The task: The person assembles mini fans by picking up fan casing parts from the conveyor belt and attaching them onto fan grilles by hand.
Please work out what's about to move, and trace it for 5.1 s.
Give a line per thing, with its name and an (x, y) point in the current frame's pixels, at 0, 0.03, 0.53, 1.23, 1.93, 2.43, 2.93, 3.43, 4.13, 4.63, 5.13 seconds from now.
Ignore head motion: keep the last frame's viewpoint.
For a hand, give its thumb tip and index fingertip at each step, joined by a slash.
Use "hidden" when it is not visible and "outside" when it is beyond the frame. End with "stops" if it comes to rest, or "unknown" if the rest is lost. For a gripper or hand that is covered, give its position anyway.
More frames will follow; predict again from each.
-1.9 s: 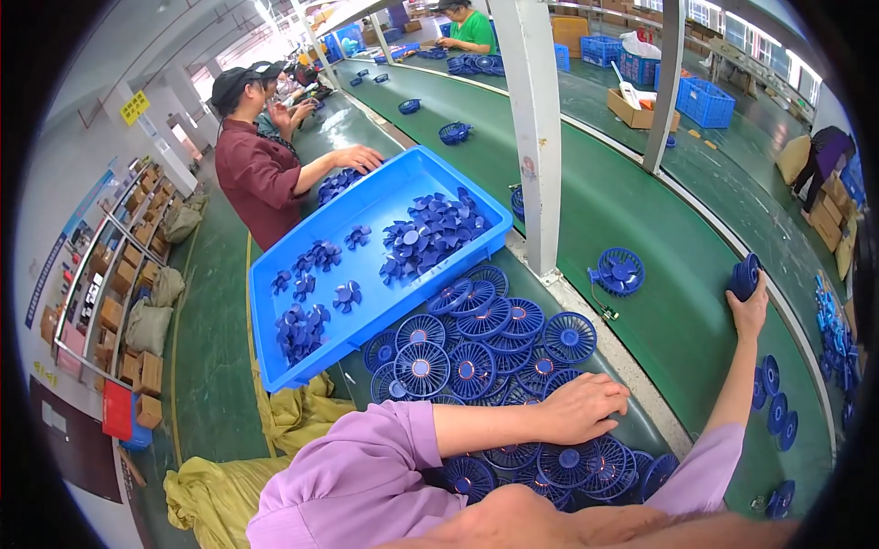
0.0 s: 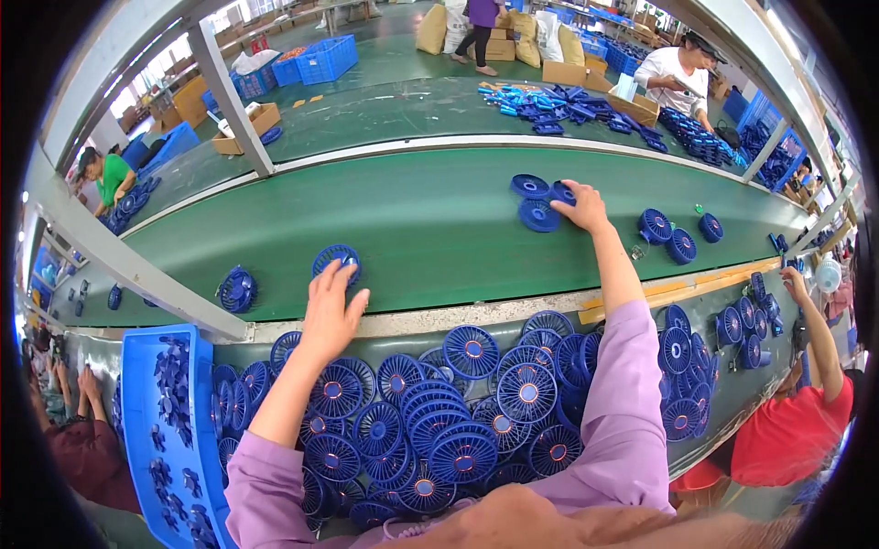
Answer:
stack of blue fan grilles: (563, 194) (570, 191) (533, 181) (581, 202) (499, 326) (356, 406) (345, 455) (365, 472) hidden hidden hidden
blue fan casing with blades: (336, 265) (336, 265) (383, 273) (325, 286) (319, 333) (296, 379) (288, 387) (267, 409) (290, 442) (297, 365) (516, 417)
blue fan casing with blades: (238, 290) (238, 290) (238, 290) (238, 290) (238, 290) (238, 290) (238, 290) (238, 290) (238, 290) (303, 273) (392, 254)
round blue fan grille: hidden hidden hidden hidden hidden hidden hidden hidden (246, 502) (283, 396) (523, 394)
left hand: (363, 295)/(350, 265) (361, 293)/(349, 264) (365, 277)/(379, 258) (299, 294)/(299, 268) (294, 392)/(305, 356) (237, 415)/(256, 382) (238, 405)/(253, 376) (233, 407)/(246, 380) (288, 376)/(316, 352) (326, 294)/(336, 277) (370, 268)/(353, 270)
right hand: (550, 205)/(565, 179) (553, 201)/(568, 177) (526, 196)/(533, 168) (587, 222)/(585, 188) (493, 367)/(485, 297) (359, 436)/(343, 393) (353, 473)/(325, 416) (368, 479)/(339, 441) (326, 442)/(292, 371) (339, 306)/(346, 265) (375, 385)/(352, 335)

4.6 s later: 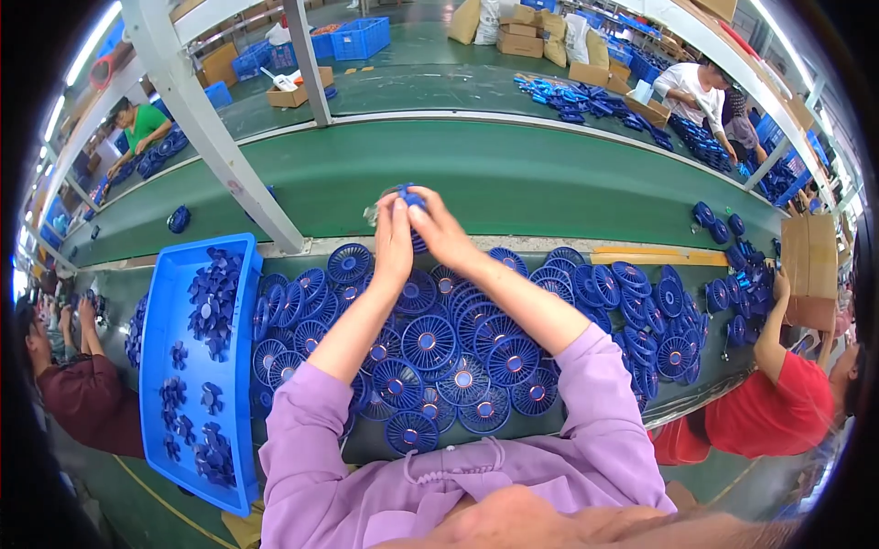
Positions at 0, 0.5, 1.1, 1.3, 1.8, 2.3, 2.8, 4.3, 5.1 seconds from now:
blue fan casing with blades: (409, 214) (643, 241) stops
blue fan casing with blades: (394, 207) (427, 206) (383, 218) (385, 249) (379, 277) (425, 222) (584, 235) stops
blue fan casing with blades: (228, 215) (228, 215) (228, 215) (228, 215) (228, 215) (228, 215) (320, 193) (444, 250) (573, 265)
round blue fan grille: (415, 214) (643, 241) stops
round blue fan grille: hidden (408, 291) (425, 220) (404, 242) (390, 262) (431, 219) (589, 221) stops
round blue fan grille: hidden hidden hidden hidden hidden hidden (506, 265) (451, 251) (572, 265)
left hand: (398, 204)/(403, 197) (417, 207)/(398, 210) (360, 203)/(371, 200) (356, 228)/(381, 214) (367, 247)/(376, 229) (416, 216)/(397, 191) (317, 195)/(296, 189) (404, 234)/(410, 222) (438, 434)/(437, 384)
right hand: (411, 212)/(414, 187) (421, 294)/(405, 249) (415, 231)/(414, 216) (406, 241)/(405, 203) (388, 273)/(389, 218) (438, 192)/(433, 190) (506, 287)/(503, 237) (424, 248)/(424, 211) (510, 402)/(501, 355)

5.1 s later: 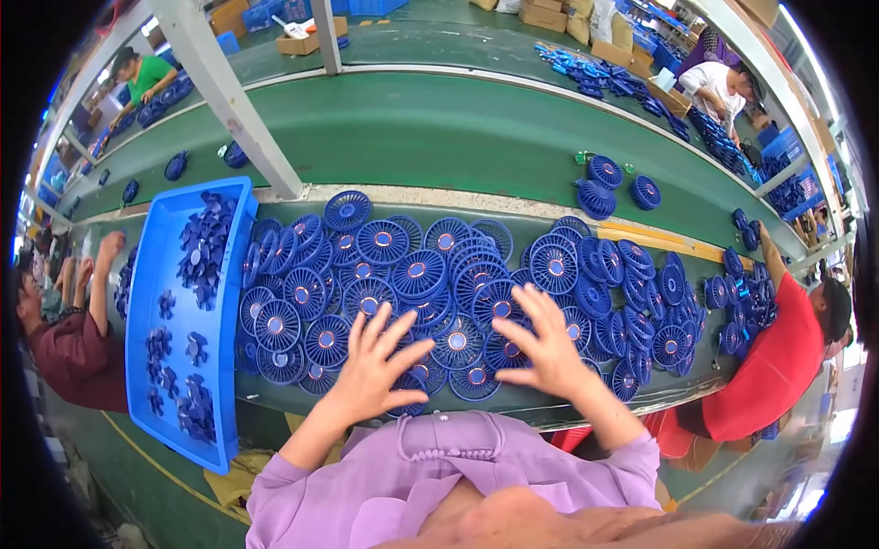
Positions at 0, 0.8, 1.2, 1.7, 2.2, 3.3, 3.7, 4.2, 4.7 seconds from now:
round blue fan grille: (347, 210) (347, 210) (347, 210) (350, 205) (359, 203) (447, 240) (445, 238) (444, 238) (437, 237)
left hand: (425, 397)/(429, 343) (461, 371)/(462, 322) (433, 344)/(436, 305) (348, 231)/(359, 201) (352, 220)/(372, 196) (466, 236)/(451, 219) (463, 233)/(443, 212) (457, 234)/(439, 213) (451, 230)/(432, 214)
right hand: (503, 370)/(498, 319) (501, 360)/(501, 317) (514, 346)/(517, 313) (515, 333)/(517, 307) (517, 324)/(511, 297) (443, 264)/(446, 202) (442, 267)/(442, 202) (438, 270)/(438, 207) (434, 271)/(431, 206)

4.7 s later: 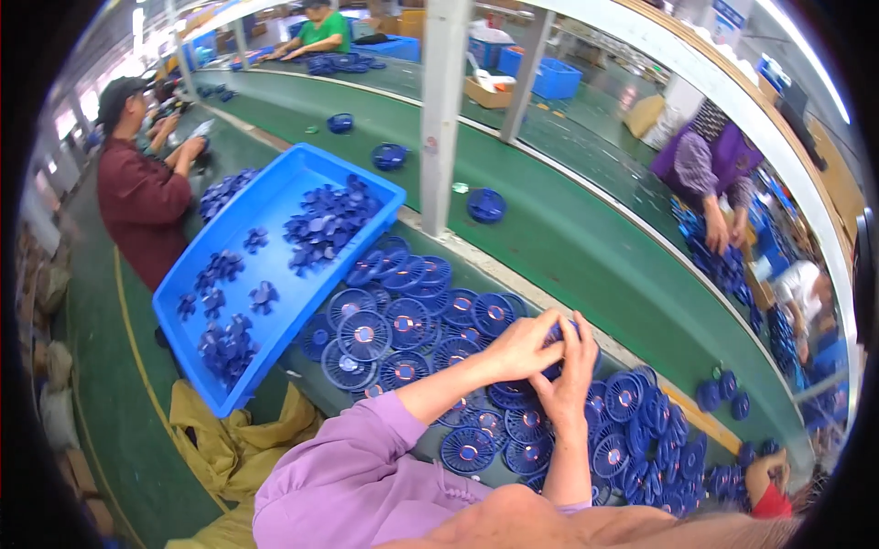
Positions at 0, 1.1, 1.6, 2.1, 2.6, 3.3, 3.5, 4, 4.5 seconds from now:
blue fan casing with blades: (485, 206) (485, 206) (485, 206) (485, 206) (520, 231) (569, 243) (572, 250) (527, 282) (528, 292)
round blue fan grille: (555, 346) (561, 350) (564, 359) (549, 269) (538, 234) (579, 244) (582, 248) (562, 270) (561, 284)
left hand: (566, 344)/(557, 324) (571, 349)/(564, 321) (573, 351)/(568, 320) (567, 324)/(566, 309) (563, 315)/(563, 301) (566, 318)/(565, 306) (563, 318)/(563, 308) (529, 272)/(548, 263) (557, 298)/(537, 255)
right hand: (531, 369)/(564, 319) (538, 366)/(572, 321) (544, 376)/(582, 328) (540, 290)/(553, 240) (526, 248)/(541, 220) (565, 253)/(582, 228) (569, 259)/(586, 233) (577, 279)/(565, 237) (568, 289)/(567, 260)

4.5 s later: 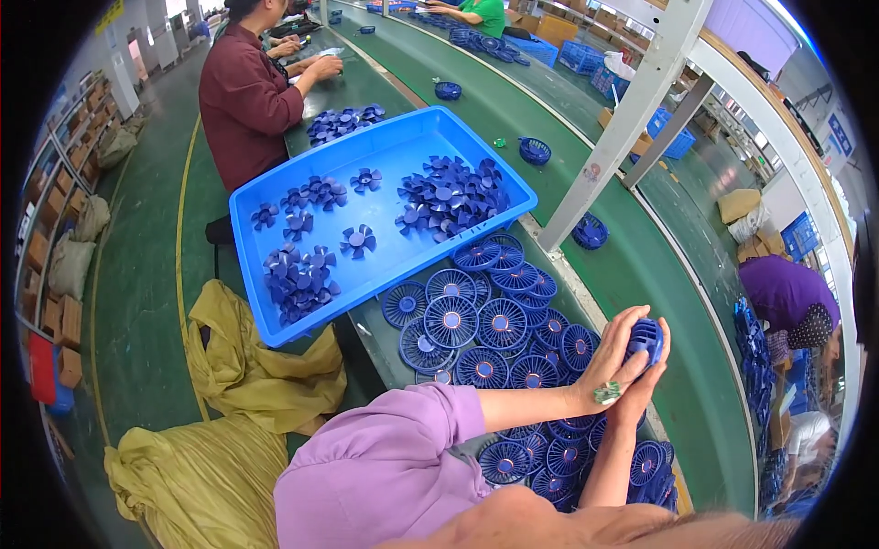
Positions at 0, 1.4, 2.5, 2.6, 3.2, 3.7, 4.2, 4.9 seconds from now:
blue fan casing with blades: (643, 343) (730, 492) stops
blue fan casing with blades: (589, 231) (608, 255) (640, 362) (635, 362) (607, 387) (626, 378) (671, 369) (723, 399)
blue fan casing with blades: (534, 151) (534, 151) (534, 151) (534, 151) (534, 151) (534, 151) (534, 151) (615, 234)
round blue fan grille: (651, 342) (730, 492) stops
round blue fan grille: hidden (610, 393) (677, 383) (670, 383) (620, 398) (645, 389) (677, 372) (725, 399)
left hand: (648, 354)/(643, 308) (613, 259)/(604, 229) (632, 337)/(637, 341) (626, 338)/(635, 342) (603, 342)/(621, 345) (598, 347)/(614, 336) (641, 362)/(645, 342) (598, 246)/(591, 236)
right hand: (655, 349)/(658, 322) (558, 404)/(584, 374) (620, 376)/(654, 347) (619, 378)/(650, 347) (582, 409)/(633, 357) (582, 388)/(627, 354) (669, 356)/(672, 345) (578, 458)/(615, 421)

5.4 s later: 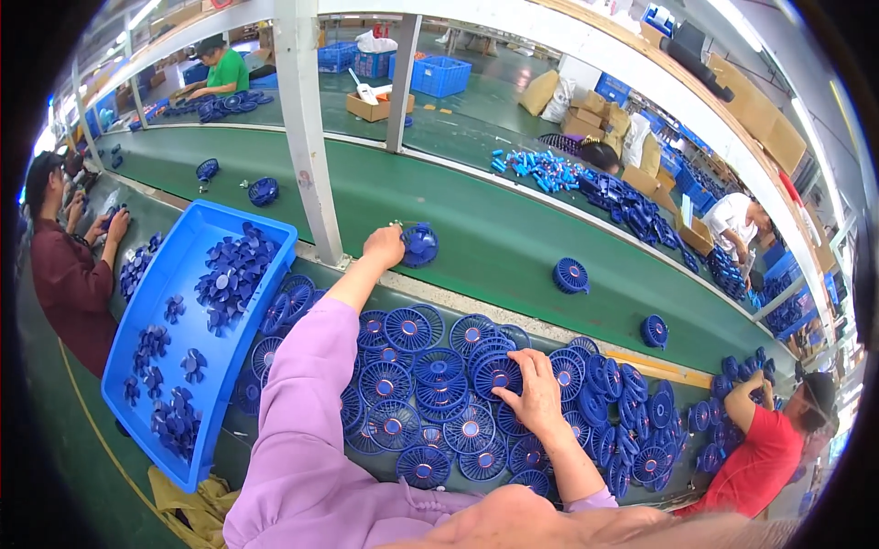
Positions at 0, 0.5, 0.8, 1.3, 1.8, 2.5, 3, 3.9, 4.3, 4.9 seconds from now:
blue fan casing with blades: (418, 244) (456, 282) (476, 352) (449, 354) (449, 332) (458, 310) (574, 292) stops
round blue fan grille: (499, 377) (516, 358) (494, 343) (466, 347) (458, 330) (462, 310) (575, 291) stops
round blue fan grille: hidden hidden hidden hidden hidden hidden hidden (621, 378) (616, 377) (615, 401)
left hand: (401, 240)/(398, 233) (447, 250)/(462, 250) (463, 298)/(496, 305) (448, 315)/(457, 296) (473, 332)/(456, 296) (452, 313)/(446, 288) (477, 336)/(478, 316) (475, 342)/(479, 328) (489, 350)/(493, 336) (414, 239)/(397, 214)
right hand: (500, 391)/(514, 354) (526, 356)/(541, 322) (509, 335)/(522, 300) (472, 370)/(486, 305) (489, 314)/(452, 307) (466, 310)/(470, 285) (519, 353)/(531, 323) (613, 378)/(625, 361) (606, 390)/(624, 362) (603, 425)/(623, 383)

